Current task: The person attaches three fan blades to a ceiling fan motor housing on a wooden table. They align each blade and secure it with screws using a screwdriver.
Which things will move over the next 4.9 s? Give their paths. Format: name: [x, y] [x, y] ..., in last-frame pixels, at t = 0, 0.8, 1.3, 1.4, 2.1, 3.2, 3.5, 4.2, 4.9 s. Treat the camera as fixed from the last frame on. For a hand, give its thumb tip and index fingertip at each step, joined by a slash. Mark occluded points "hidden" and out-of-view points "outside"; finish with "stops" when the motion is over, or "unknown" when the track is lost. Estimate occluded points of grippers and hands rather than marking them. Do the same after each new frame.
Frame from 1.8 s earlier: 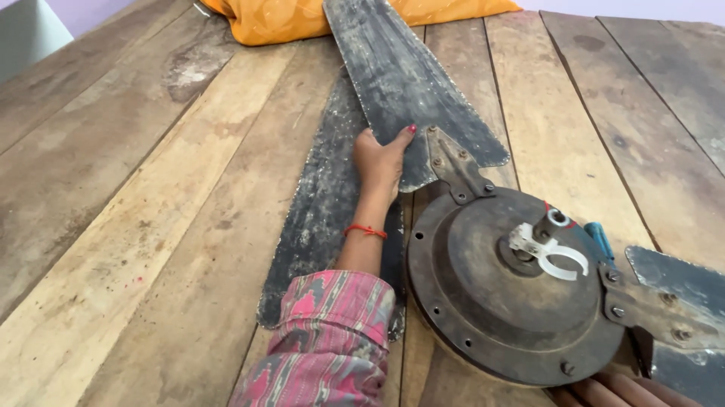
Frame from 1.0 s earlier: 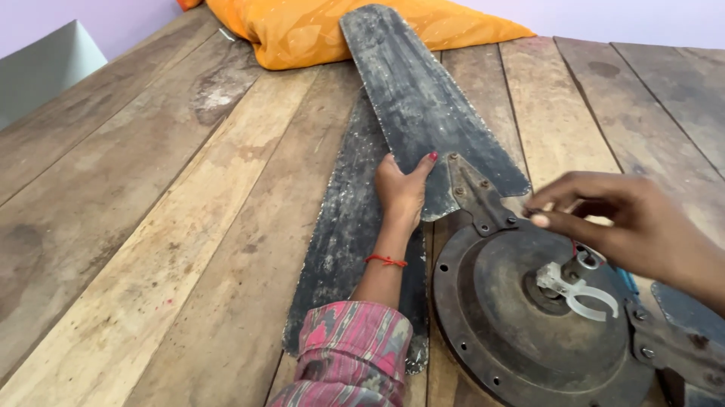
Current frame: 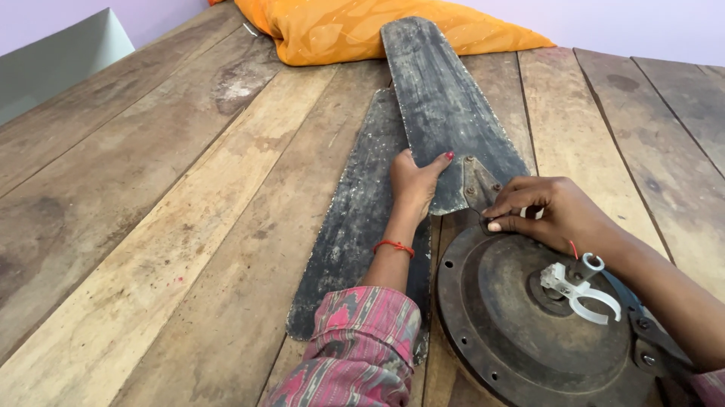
right hand: [493, 230]/[485, 218] [496, 230]/[491, 221] [489, 233]/[489, 214] [488, 234]/[490, 214] [477, 227]/[507, 227] [493, 220]/[485, 217] [478, 222]/[480, 217] [495, 227]/[488, 208] [480, 226]/[496, 218]

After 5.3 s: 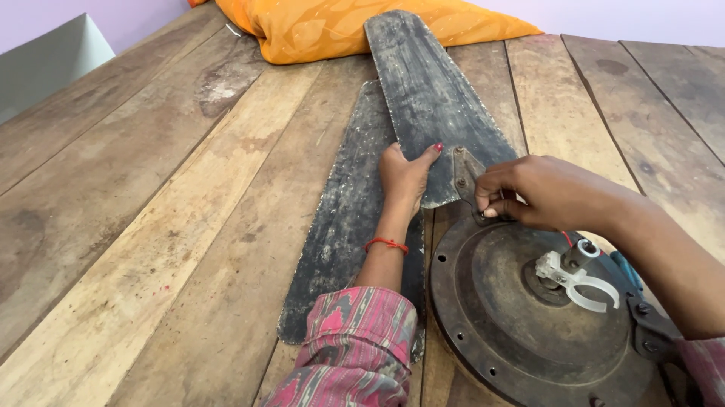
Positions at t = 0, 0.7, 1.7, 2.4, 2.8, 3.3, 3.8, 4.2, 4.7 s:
right hand: [492, 216]/[485, 204] [482, 216]/[477, 203] [479, 222]/[484, 204] [492, 212]/[481, 203] [485, 211]/[478, 202] [481, 219]/[476, 199] [474, 222]/[486, 203] [491, 192]/[495, 179] [479, 220]/[485, 208]

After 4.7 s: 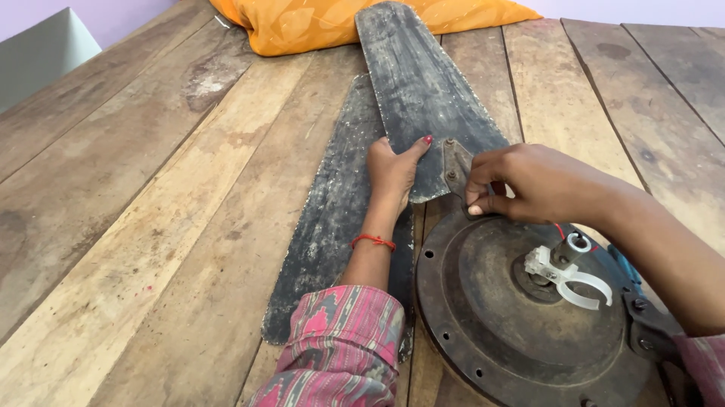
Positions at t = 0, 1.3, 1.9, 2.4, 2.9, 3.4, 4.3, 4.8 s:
dark worn fan blade: [420, 96] [432, 99] [471, 150] [472, 287] stops
dark worn fan blade: [340, 208] [340, 208] [340, 208] [353, 217] [358, 219] [339, 214] [212, 166] [185, 179]
round metal fan motor housing: [528, 302] [528, 302] [528, 302] [528, 302] [518, 310] [512, 283] [508, 282] [497, 260]
small dark screw: [471, 209] [482, 238] stops
left hand: [428, 139]/[416, 137] [427, 140]/[415, 139] [385, 144]/[355, 144] [350, 208]/[302, 197] [353, 216]/[306, 206] [312, 203]/[294, 216] [207, 176]/[198, 180] [191, 202]/[170, 198]
right hand: [469, 215]/[475, 202] [503, 206]/[509, 197] [592, 277]/[584, 233] outside/[559, 333] outside/[455, 360] [455, 383]/[447, 316] [448, 360]/[458, 298] [410, 308]/[424, 256]

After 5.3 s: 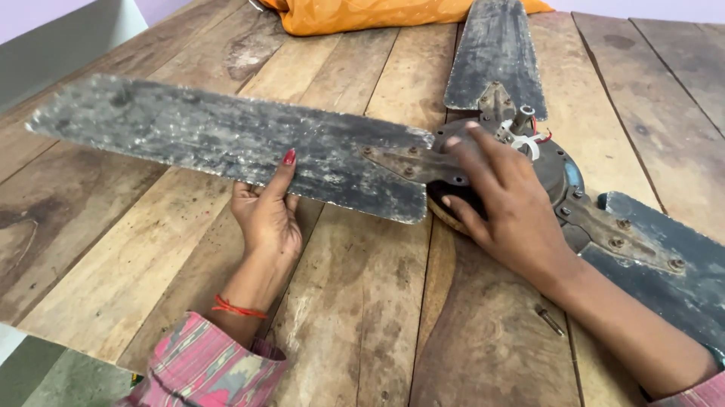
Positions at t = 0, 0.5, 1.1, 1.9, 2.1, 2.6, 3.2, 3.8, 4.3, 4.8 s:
dark worn fan blade: [249, 147] [242, 146] [206, 175] [222, 202] [218, 203] [215, 203] [211, 203] [214, 204] [218, 211] [208, 222]
small dark screw: hidden hidden [561, 300] [554, 286] [552, 284] [549, 277] [533, 252] [464, 183] [441, 184] [436, 188]
left hand: [290, 160]/[265, 158] [278, 161]/[280, 156] [252, 197]/[237, 183] [226, 217]/[210, 204] [224, 217]/[212, 208] [230, 218]/[208, 202] [245, 212]/[231, 202] [247, 212]/[234, 204] [250, 223]/[221, 204] [241, 237]/[212, 217]
right hand: [447, 203]/[452, 149] [452, 209]/[430, 175] [505, 221]/[490, 194] [581, 312]/[539, 291] [574, 306]/[540, 294] [576, 313]/[551, 298] [539, 266]/[535, 246] [471, 191]/[472, 175] [447, 190]/[448, 178] [446, 191]/[444, 176]

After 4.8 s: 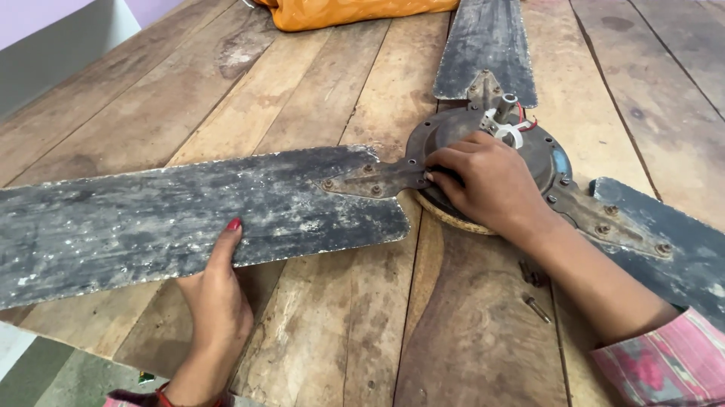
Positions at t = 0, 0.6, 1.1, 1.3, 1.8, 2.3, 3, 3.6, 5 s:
right hand: [436, 179]/[434, 165] [438, 181]/[436, 166] [446, 182]/[437, 166] [447, 183]/[437, 168] [438, 186]/[435, 170] [438, 187]/[430, 174] [420, 180]/[427, 162] [433, 179]/[423, 160] [411, 181]/[440, 176]

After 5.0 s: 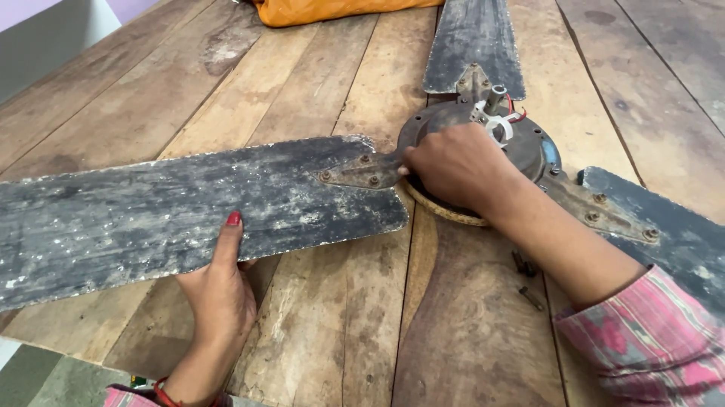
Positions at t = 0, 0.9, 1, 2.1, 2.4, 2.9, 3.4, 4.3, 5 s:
dark worn fan blade: [201, 210] [201, 211] [200, 210] [206, 207] [210, 206] [216, 214] stops
small dark screw: [530, 268] [530, 268] [530, 268] [516, 249] [488, 180] [422, 135] [410, 142] hidden [405, 140]
left hand: [234, 225]/[204, 207] [234, 224]/[205, 207] [234, 223]/[207, 207] [230, 217]/[209, 206] [240, 218]/[220, 205] [245, 225]/[242, 218] stops
right hand: [403, 173]/[432, 168] [388, 175]/[426, 160] [405, 162]/[438, 150] [548, 248]/[511, 252] [504, 190]/[490, 181] [441, 141]/[424, 136] [420, 138]/[410, 138] [414, 135]/[406, 132] [408, 140]/[408, 134]

